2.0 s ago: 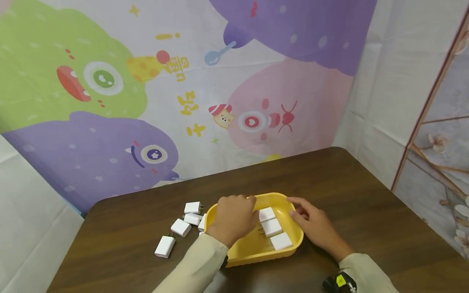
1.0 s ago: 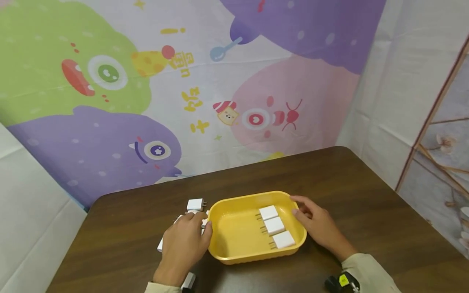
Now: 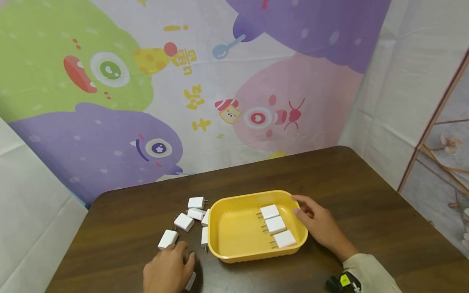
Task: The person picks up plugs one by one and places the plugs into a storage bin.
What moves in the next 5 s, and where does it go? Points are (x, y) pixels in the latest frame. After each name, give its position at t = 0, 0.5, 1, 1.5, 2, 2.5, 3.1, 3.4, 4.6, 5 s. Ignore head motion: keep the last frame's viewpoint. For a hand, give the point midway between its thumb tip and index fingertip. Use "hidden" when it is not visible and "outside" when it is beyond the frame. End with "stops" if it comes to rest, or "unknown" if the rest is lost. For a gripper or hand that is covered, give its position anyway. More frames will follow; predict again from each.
white plug adapter: (191, 282) (191, 282) (183, 282) (186, 277) (189, 274) (188, 273) (193, 256) (195, 248) (229, 229) (235, 223)
left hand: (191, 246) (191, 257) (185, 273) (187, 273) (190, 268) (190, 266) (194, 249) (196, 243) (227, 227) (232, 224)

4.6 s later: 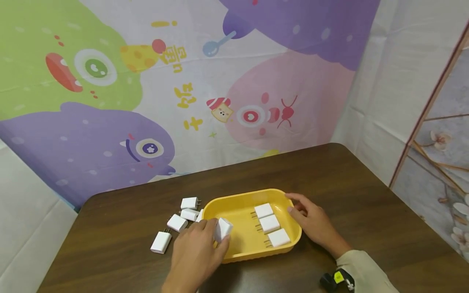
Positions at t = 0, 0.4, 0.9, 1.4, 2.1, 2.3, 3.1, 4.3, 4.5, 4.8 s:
white plug adapter: (223, 230) (229, 224) (235, 221) (241, 213) (248, 212) (247, 212) (246, 215) (240, 217) stops
left hand: (220, 227) (226, 224) (231, 222) (235, 213) (238, 212) (236, 211) (237, 210) (183, 212) (178, 218) (173, 223)

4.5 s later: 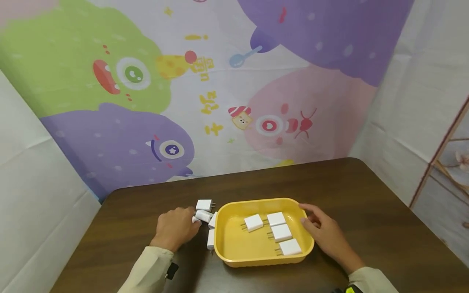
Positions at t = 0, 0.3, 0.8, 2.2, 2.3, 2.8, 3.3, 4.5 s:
white plug adapter: hidden hidden hidden hidden hidden hidden (191, 215) (231, 221)
left hand: (194, 217) (189, 222) (180, 226) (178, 230) (178, 230) (180, 222) (188, 211) (227, 216)

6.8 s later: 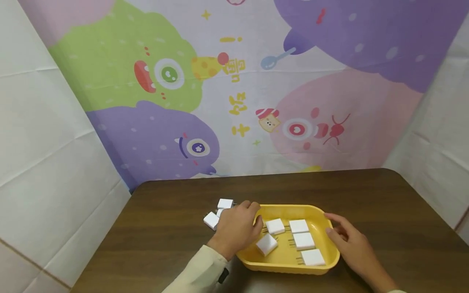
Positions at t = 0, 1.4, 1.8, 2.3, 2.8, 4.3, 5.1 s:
white plug adapter: (211, 220) (214, 217) (216, 221) (215, 221) (214, 221) (214, 213) (223, 209)
left hand: (256, 209) (214, 213) (211, 217) (210, 216) (212, 219) (213, 211) (221, 207)

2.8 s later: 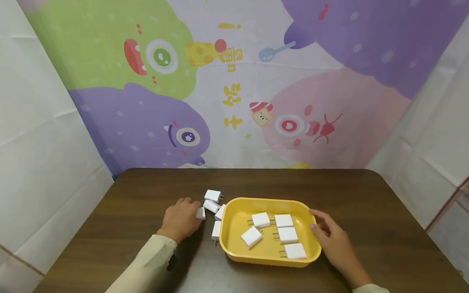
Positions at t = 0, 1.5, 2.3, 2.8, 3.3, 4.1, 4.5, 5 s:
white plug adapter: (201, 213) (201, 205) (211, 201) (219, 202) (232, 207) (260, 227) (267, 237) (268, 246)
left hand: (199, 211) (200, 203) (209, 199) (217, 199) (231, 202) (256, 224) (263, 234) (266, 235)

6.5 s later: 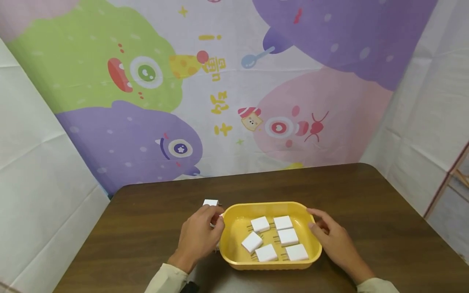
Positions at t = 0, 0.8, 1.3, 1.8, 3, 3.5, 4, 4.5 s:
left hand: (221, 213) (208, 216) (207, 216) (211, 215) (206, 220) stops

